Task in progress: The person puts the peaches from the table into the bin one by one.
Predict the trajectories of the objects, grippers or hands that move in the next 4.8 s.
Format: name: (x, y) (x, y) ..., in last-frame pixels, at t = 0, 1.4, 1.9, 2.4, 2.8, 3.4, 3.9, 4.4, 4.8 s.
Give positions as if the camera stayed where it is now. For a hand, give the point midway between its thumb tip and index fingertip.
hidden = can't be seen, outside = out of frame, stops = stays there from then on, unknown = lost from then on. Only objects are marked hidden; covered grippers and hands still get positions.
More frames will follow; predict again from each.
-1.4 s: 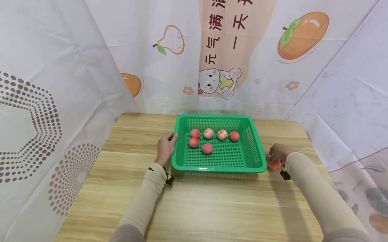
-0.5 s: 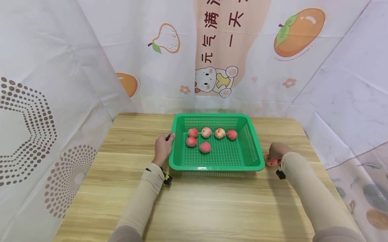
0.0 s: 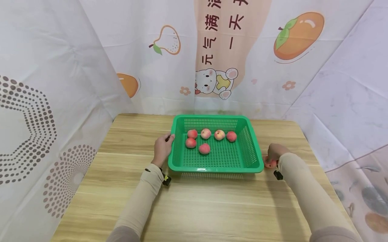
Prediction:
red-pink peach: (270, 163) (271, 163) (271, 163) (271, 162) (270, 162) (270, 159) (269, 154) (273, 149) (274, 145)
right hand: (275, 164) (273, 165) (275, 165) (274, 164) (272, 164) (273, 157) (273, 154) (276, 150) (277, 145)

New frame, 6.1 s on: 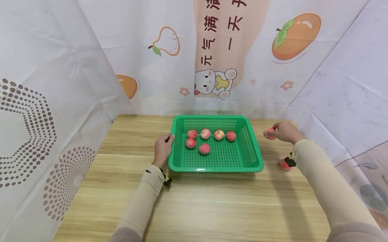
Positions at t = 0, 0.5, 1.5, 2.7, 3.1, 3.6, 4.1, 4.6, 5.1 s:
red-pink peach: (270, 134) (267, 131) (259, 125) (250, 124) (245, 125) (240, 127) (235, 131) (232, 134) (229, 138)
right hand: (274, 131) (271, 128) (262, 124) (253, 124) (248, 125) (243, 127) (238, 131) (235, 133) (231, 138)

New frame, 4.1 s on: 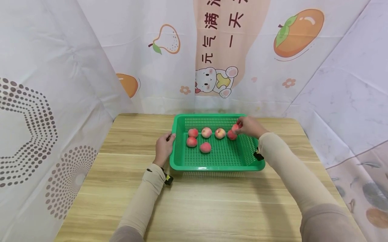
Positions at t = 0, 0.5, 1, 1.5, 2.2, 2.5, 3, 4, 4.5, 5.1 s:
red-pink peach: (236, 129) (234, 132) (230, 136) (228, 140) (224, 142) stops
right hand: (240, 129) (237, 132) (233, 136) (231, 140) (228, 144) stops

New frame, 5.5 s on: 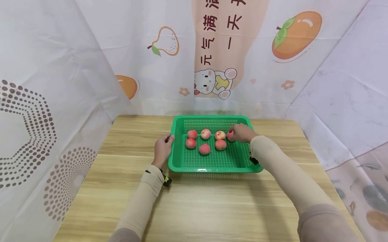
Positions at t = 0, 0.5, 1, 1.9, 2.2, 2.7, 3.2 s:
right hand: (233, 137) (238, 131) (249, 130) (265, 132) (270, 133) (277, 136) (284, 141)

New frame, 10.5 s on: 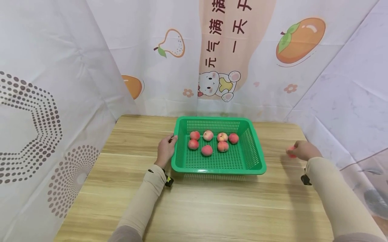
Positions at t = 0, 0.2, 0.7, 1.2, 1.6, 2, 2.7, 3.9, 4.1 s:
red-pink peach: (292, 152) (293, 149) (293, 144) (295, 140) (295, 136) (292, 131) (288, 127) (271, 122) (265, 120)
right hand: (296, 151) (297, 148) (299, 143) (300, 137) (301, 134) (298, 130) (293, 125) (275, 120) (269, 120)

